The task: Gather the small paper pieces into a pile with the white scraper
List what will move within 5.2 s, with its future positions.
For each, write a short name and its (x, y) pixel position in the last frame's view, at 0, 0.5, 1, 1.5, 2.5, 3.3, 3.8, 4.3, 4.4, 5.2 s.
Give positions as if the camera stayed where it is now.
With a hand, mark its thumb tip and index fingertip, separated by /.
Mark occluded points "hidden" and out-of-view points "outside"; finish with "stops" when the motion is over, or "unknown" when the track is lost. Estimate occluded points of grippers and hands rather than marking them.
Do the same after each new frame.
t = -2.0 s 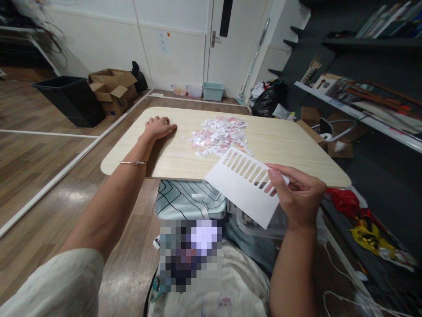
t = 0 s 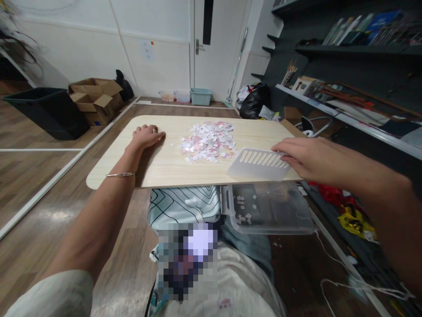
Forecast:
white slotted plastic scraper: (260, 166) (268, 157) (274, 149) (260, 156) (259, 158) (253, 152) (244, 156) (242, 156) stops

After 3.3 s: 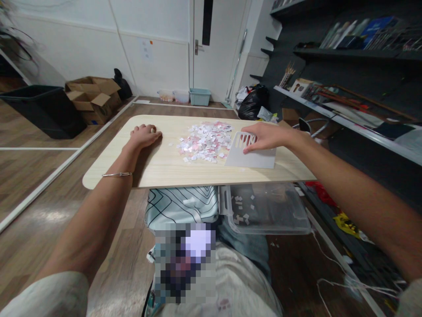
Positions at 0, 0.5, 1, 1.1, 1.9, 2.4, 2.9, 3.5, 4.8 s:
white slotted plastic scraper: (251, 152) (242, 156) (240, 157) (239, 156) (237, 157) (238, 160) (239, 163) (246, 170) (258, 155)
right hand: (241, 153)/(244, 144) (242, 146)/(244, 142) (237, 131)/(241, 143) (237, 129)/(239, 142) (231, 131)/(233, 140) (230, 135)/(233, 145) (231, 137)/(233, 147) (239, 144)/(242, 154) (257, 138)/(258, 146)

